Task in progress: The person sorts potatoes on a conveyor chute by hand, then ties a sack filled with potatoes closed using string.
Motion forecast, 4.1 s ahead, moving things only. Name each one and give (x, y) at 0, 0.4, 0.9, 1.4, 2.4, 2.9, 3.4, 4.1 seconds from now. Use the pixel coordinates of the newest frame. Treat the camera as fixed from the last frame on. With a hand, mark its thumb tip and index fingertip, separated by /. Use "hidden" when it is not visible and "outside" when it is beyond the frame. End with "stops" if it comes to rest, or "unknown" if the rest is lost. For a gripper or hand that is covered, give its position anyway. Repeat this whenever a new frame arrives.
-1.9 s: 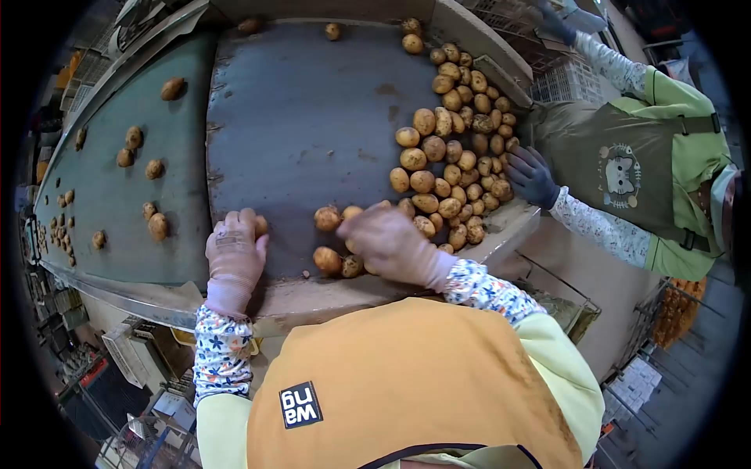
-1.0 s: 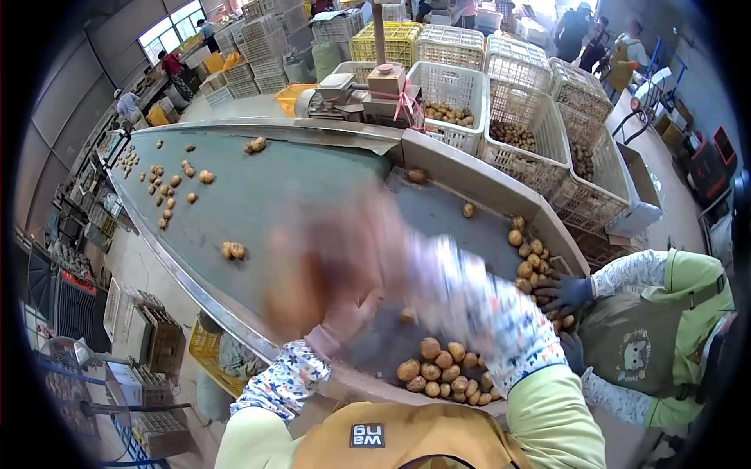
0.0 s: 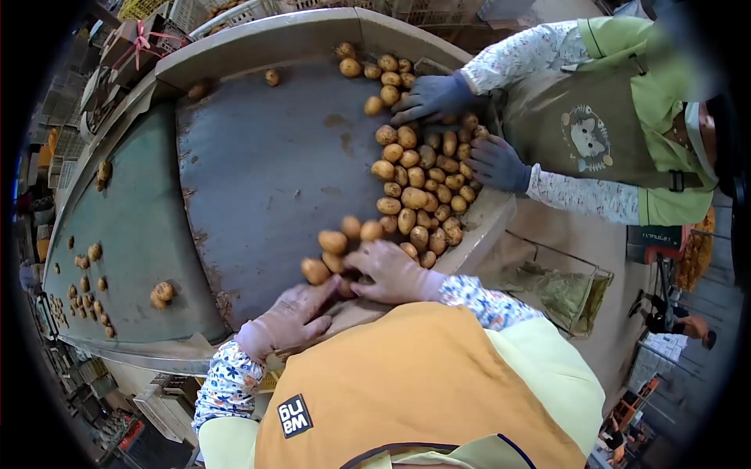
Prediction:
left hand: (331, 333)/(343, 291) (294, 287)/(288, 252) (296, 301)/(291, 272) (286, 307)/(279, 278) (263, 317)/(256, 288) (266, 351)/(275, 323) (221, 328)/(215, 297) (213, 352)/(188, 313)
right hand: (353, 288)/(351, 267) (374, 272)/(379, 225) (395, 265)/(396, 258) (438, 229)/(440, 211) (325, 200)/(326, 152) (343, 287)/(338, 270) (310, 301)/(296, 290) (197, 313)/(208, 324)

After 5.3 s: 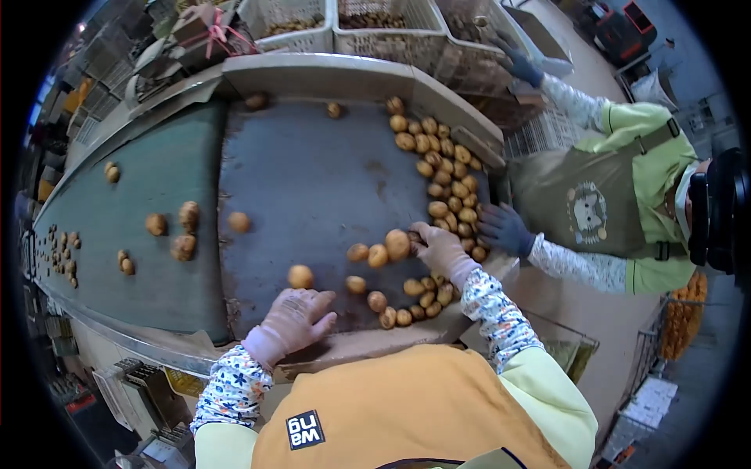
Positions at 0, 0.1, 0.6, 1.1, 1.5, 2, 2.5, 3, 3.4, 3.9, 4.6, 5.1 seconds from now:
small brown potato: (415, 240) (397, 208) hidden hidden hidden hidden hidden hidden hidden hidden hidden hidden
oblong yellow potato: hidden hidden hidden hidden hidden hidden hidden hidden hidden hidden (139, 295) (160, 308)
left hand: (333, 320)/(330, 297) (334, 320)/(329, 300) (321, 319)/(316, 297) (322, 327)/(321, 302) (317, 324)/(315, 299) (358, 342)/(369, 307) (369, 327)/(365, 310) (313, 313)/(319, 297) (302, 317)/(300, 294) (189, 279)/(172, 243) (169, 294)/(143, 254) (183, 300)/(201, 269)
right hand: (415, 242)/(419, 228) (400, 226)/(401, 199) (362, 203)/(371, 172) (389, 317)/(393, 311) (423, 253)/(432, 231) (411, 309)/(419, 302) (442, 264)/(441, 256) (398, 300)/(405, 289) (365, 287)/(369, 254) (367, 331)/(366, 321) (364, 313)/(359, 276) (338, 331)/(333, 284)

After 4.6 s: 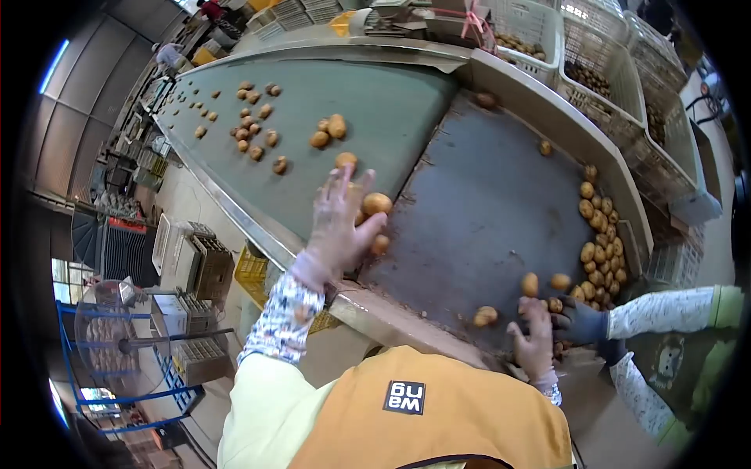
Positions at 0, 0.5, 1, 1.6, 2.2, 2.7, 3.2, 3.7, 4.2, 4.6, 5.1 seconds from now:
brown oval potato: (485, 101) (485, 101) (485, 101) (485, 101) (485, 101) (485, 101) (485, 101) (485, 101) (485, 101) (485, 101) (412, 77)
oblong yellow potato: (357, 216) (391, 244) (435, 281) hidden hidden hidden hidden hidden hidden hidden hidden
left hand: (386, 232)/(384, 190) (433, 256)/(452, 240) (435, 296)/(450, 256) (449, 290)/(457, 271) (442, 290)/(451, 272) (435, 289)/(445, 272) (429, 293)/(440, 275) (426, 292)/(433, 273) (414, 285)/(423, 265) (431, 84)/(425, 59) (421, 80)/(415, 66)
right hand: (510, 329)/(523, 303) (495, 332)/(509, 298) (470, 341)/(487, 302) (530, 335)/(548, 321) (508, 332)/(528, 310) (517, 332)/(525, 328) (563, 270)/(580, 278) (648, 170)/(671, 139) (482, 327)/(497, 302) (474, 337)/(488, 319) (491, 327)/(498, 316)

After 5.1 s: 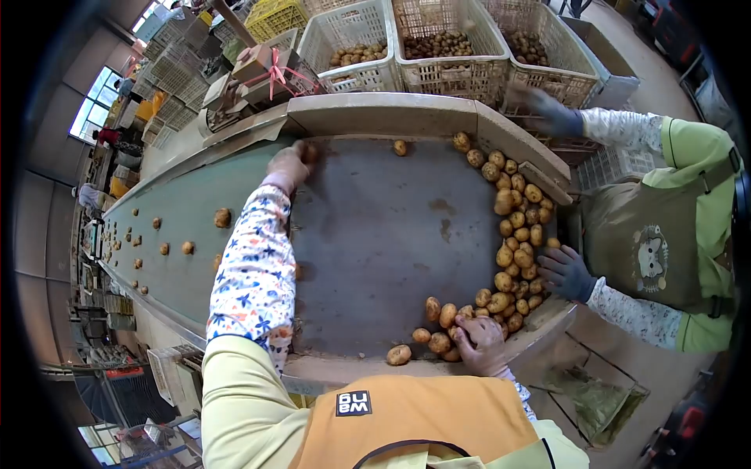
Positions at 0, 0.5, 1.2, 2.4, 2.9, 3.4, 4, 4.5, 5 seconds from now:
brown oval potato: (307, 152) (388, 294) (361, 332) hidden hidden hidden hidden hidden hidden
left hand: (315, 161)/(306, 149) (362, 314)/(392, 308) (344, 331)/(363, 341) (383, 358)/(381, 323) (390, 375)/(393, 344) (353, 342)/(356, 322) (350, 352)/(352, 329) (335, 355)/(344, 335) (309, 337)/(319, 321)
right hand: (458, 331)/(459, 321) (401, 344)/(411, 288) (352, 365)/(341, 328) (456, 319)/(467, 299) (443, 355)/(454, 355) (461, 313)/(472, 300) (373, 317)/(376, 290) (389, 322)/(401, 295) (376, 330)/(389, 313)

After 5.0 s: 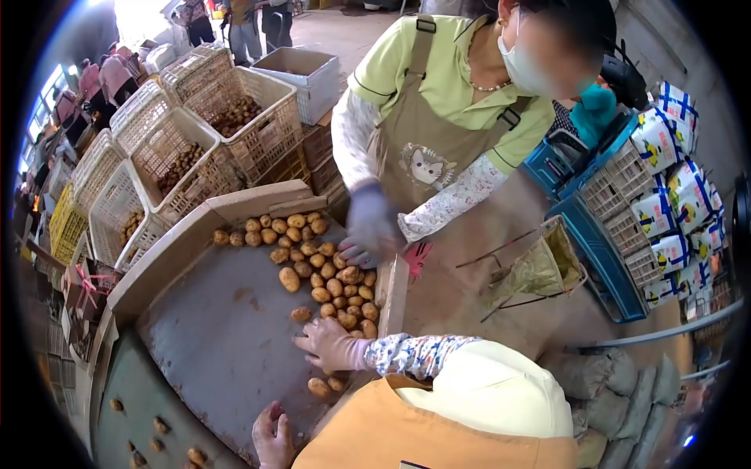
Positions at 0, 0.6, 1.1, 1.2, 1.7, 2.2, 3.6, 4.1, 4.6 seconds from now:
left hand: (285, 418)/(278, 405) (242, 455)/(235, 447) (248, 439)/(242, 436) (249, 441)/(244, 439) (265, 449)/(254, 437) (265, 448)/(253, 435) outside/(230, 465) (234, 442)/(222, 428) (232, 446)/(218, 431)
right hand: (308, 369)/(302, 353) (295, 426)/(290, 423) (296, 401)/(278, 396) (313, 414)/(300, 409) (293, 381)/(287, 362) (308, 410)/(304, 401) (309, 420)/(316, 417) (303, 391)/(302, 381) (298, 348)/(294, 333)

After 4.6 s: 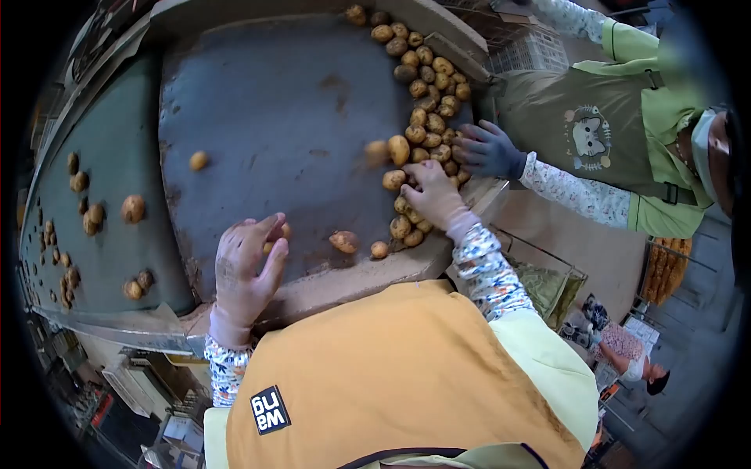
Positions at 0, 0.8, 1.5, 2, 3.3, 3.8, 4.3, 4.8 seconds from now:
left hand: (282, 243)/(279, 216) (271, 258)/(266, 234) (279, 280)/(273, 254) (269, 282)/(266, 254) (261, 282)/(257, 250) (245, 287)/(240, 249) (230, 293)/(227, 259) (202, 307)/(196, 280)
right hand: (410, 178)/(415, 163) outside (326, 271)/(316, 250) (374, 264)/(379, 261) (345, 259)/(342, 237) (336, 256)/(336, 235) (321, 265)/(321, 245) (331, 282)/(331, 266)

